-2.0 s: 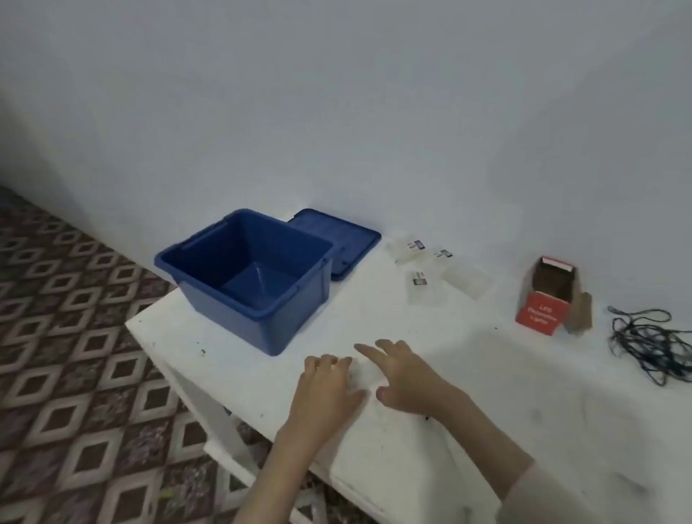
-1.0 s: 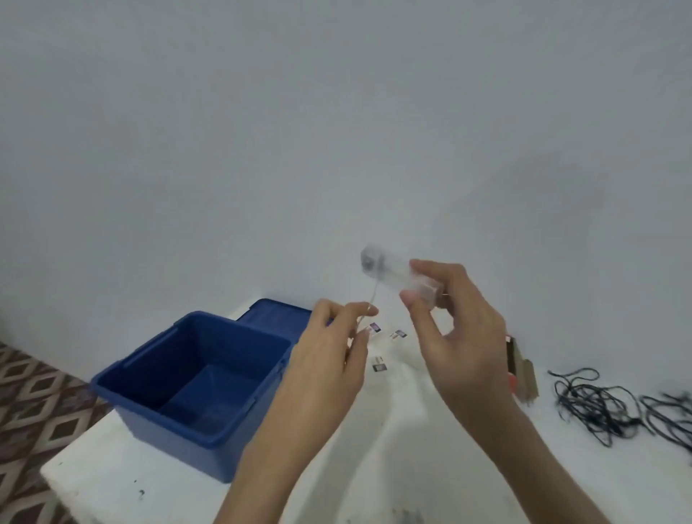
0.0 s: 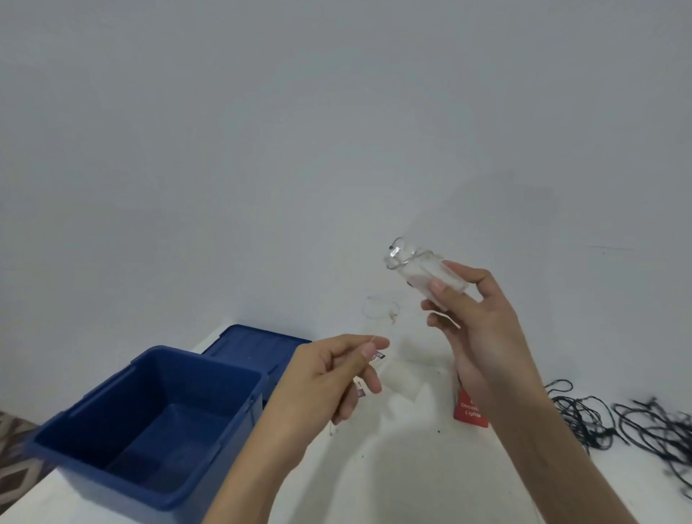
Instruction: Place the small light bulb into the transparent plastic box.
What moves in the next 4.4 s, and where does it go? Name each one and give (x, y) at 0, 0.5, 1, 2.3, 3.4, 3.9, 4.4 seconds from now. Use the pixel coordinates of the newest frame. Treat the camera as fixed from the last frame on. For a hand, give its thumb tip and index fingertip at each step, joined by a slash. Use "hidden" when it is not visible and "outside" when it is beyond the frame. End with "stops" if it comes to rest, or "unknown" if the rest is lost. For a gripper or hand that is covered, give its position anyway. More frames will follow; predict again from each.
clear battery pack with wire light string: (426, 270) (433, 335) (429, 387) (467, 357) (444, 416) (436, 381) (418, 427)
left hand: (370, 340)/(392, 338) (371, 325)/(375, 342) (395, 292)/(403, 305) (444, 370)/(464, 384) (432, 394)/(445, 395) (432, 396)/(444, 403) (424, 424)/(433, 442)
right hand: (428, 285)/(439, 269) (442, 343)/(429, 329) (453, 401)/(428, 363) (481, 375)/(470, 345) (476, 432)/(452, 403) (443, 400)/(451, 385) (410, 438)/(411, 406)

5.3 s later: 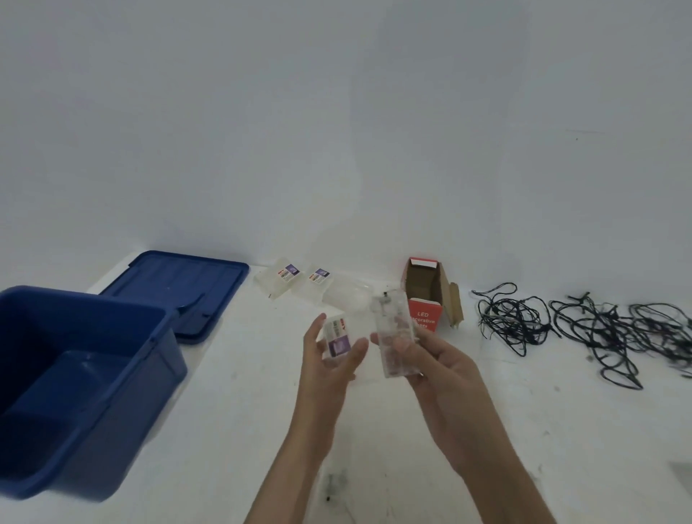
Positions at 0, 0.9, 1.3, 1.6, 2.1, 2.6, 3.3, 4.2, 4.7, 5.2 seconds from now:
clear battery pack with wire light string: (396, 333) (429, 358) (406, 390) (391, 402) (368, 389) (357, 387) (368, 368) (377, 389) (258, 340) (249, 350)
transparent plastic box with purple label: (338, 340) (399, 365) (389, 391) (393, 402) (377, 381) (364, 384) (373, 371) (378, 388) (258, 339) (249, 350)
left hand: (367, 335)/(333, 307) (396, 340)/(381, 307) (379, 357)/(367, 319) (404, 373)/(382, 315) (369, 353)/(359, 303) (366, 345)/(338, 296) (376, 338)/(344, 309) (391, 409)/(394, 337) (268, 348)/(240, 315) (323, 403)/(315, 384)
right hand: (397, 345)/(383, 321) (434, 370)/(432, 331) (417, 396)/(418, 381) (417, 397)/(410, 405) (426, 378)/(428, 339) (418, 382)/(422, 345) (374, 433)/(407, 319) (384, 413)/(394, 309) (351, 438)/(306, 397) (341, 476)/(308, 451)

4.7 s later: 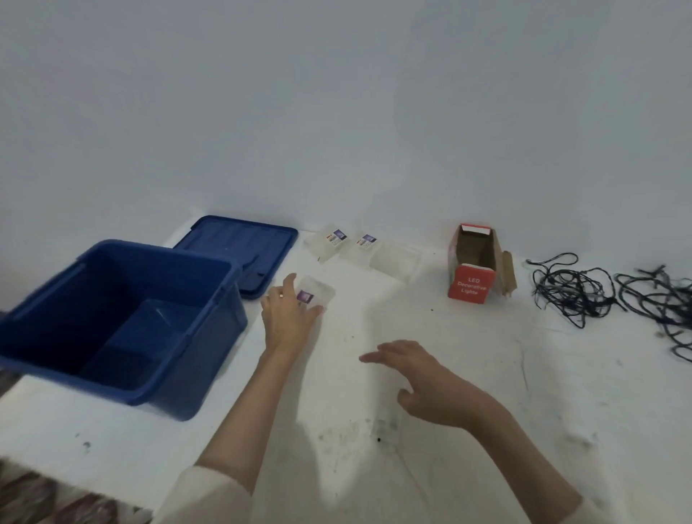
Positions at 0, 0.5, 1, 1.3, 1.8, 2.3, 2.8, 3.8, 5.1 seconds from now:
clear battery pack with wire light string: (385, 423) (381, 414) (361, 333) (404, 210) (468, 260) (641, 52) outside outside outside
left hand: (320, 305)/(293, 274) (376, 354)/(366, 338) (313, 349)/(328, 348) (345, 269)/(354, 238) (461, 157)/(453, 182) (509, 190)/(532, 183) (561, 166)/(586, 187) (638, 153)/(662, 122) (593, 97)/(596, 113)
right hand: (401, 388)/(358, 349) (391, 420)/(360, 397) (354, 344)/(343, 314) (428, 223)/(417, 212) (471, 263)/(440, 221) (665, 78)/(664, 39) outside outside (664, 117)/(688, 63)

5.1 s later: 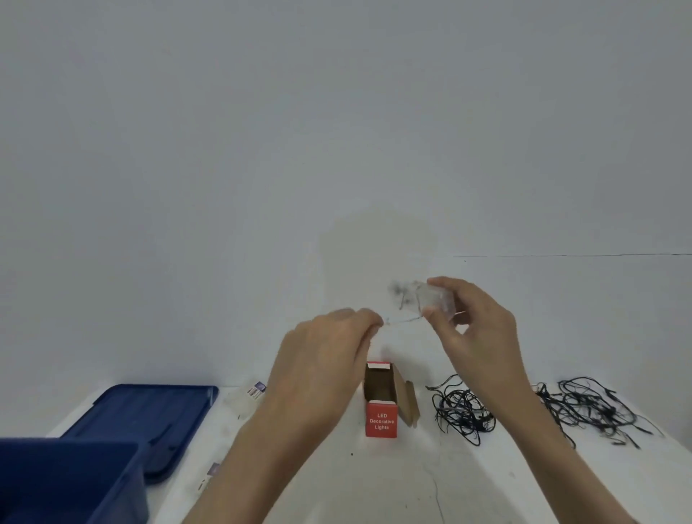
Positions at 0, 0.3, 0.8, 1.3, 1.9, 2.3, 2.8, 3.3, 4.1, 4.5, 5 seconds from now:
clear battery pack with wire light string: (423, 298) (388, 363) (428, 306) (404, 385) (427, 312) (427, 322) (405, 404) (432, 332) (415, 408) (397, 384) (348, 421)
left hand: (371, 314)/(385, 313) (365, 301)/(374, 309) (397, 376)/(414, 390) (376, 311)/(385, 315) (403, 393)/(429, 378) (377, 386)/(404, 389) (376, 320)/(379, 328) (417, 392)/(432, 388) (398, 382)/(412, 382) (394, 399)/(409, 392) (356, 423)/(357, 418)
right hand: (426, 308)/(424, 284) (401, 373)/(390, 344) (435, 319)/(441, 297) (418, 391)/(405, 368) (437, 331)/(438, 308) (431, 333)/(432, 313) (419, 411)/(403, 385) (447, 347)/(438, 326) (435, 422)/(418, 396) (419, 403)/(395, 385) (351, 414)/(343, 411)

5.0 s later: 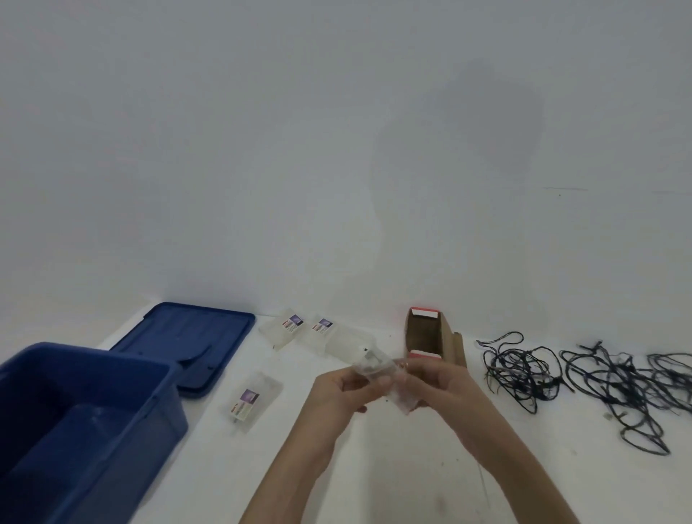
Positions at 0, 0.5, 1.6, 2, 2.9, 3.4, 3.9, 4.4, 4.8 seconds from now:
clear battery pack with wire light string: (386, 378) (391, 362) (456, 394) (522, 389) (526, 456) (485, 456) (447, 454) (447, 459) (453, 458)
transparent plastic box with purple label: (348, 345) (351, 347) (408, 416) (437, 431) (481, 464) (467, 462) (449, 461) (458, 463) (467, 462)
left hand: (395, 382)/(396, 375) (357, 330)/(357, 339) (434, 463)/(394, 366) (449, 429)/(417, 402) (447, 429)/(470, 415) (441, 426)/(451, 397) (437, 417)/(440, 399) (446, 424)/(456, 413) (455, 433)/(469, 410)
right hand: (390, 372)/(381, 365) (390, 359)/(384, 359) (470, 418)/(441, 383) (541, 394)/(504, 376) (527, 467)/(530, 451) (491, 467)/(487, 443) (475, 474)/(447, 426) (491, 487)/(454, 462) (505, 466)/(498, 449)

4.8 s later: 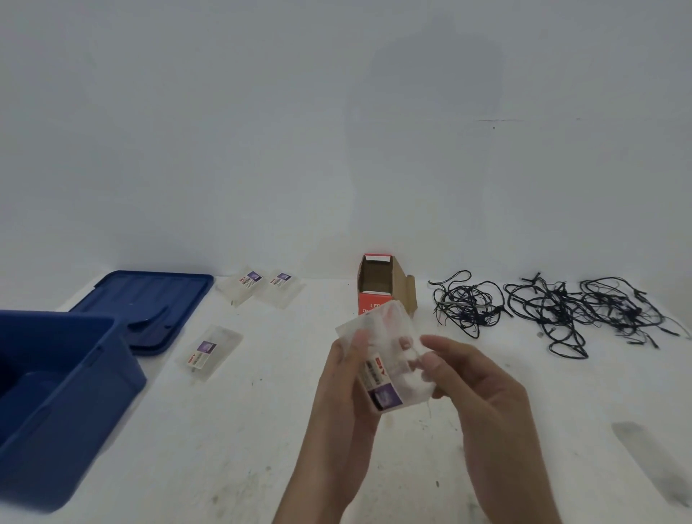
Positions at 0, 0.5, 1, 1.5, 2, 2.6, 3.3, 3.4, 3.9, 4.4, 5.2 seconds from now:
clear battery pack with wire light string: (376, 359) (368, 359) (376, 358) (375, 359) (379, 364) (382, 374) (379, 366) (375, 365) (376, 374) stops
transparent plastic box with purple label: (385, 358) (375, 359) (385, 358) (383, 359) (391, 363) (394, 373) (387, 367) (385, 366) (388, 374) stops
left hand: (373, 332)/(395, 320) (394, 342)/(375, 315) (408, 357)/(386, 321) (413, 360)/(382, 315) (408, 360)/(390, 327) (419, 371)/(399, 332) (407, 357)/(393, 324) (402, 355)/(391, 323) (419, 364)/(390, 332) (414, 367)/(389, 333) (410, 364)/(393, 332)
right hand: (421, 360)/(415, 346) (440, 339)/(438, 338) (427, 364)/(422, 323) (425, 358)/(412, 319) (430, 353)/(433, 331) (441, 361)/(431, 341) (442, 369)/(417, 336) (437, 368)/(431, 321) (418, 369)/(423, 331) (437, 365)/(430, 346) (434, 376)/(417, 348)

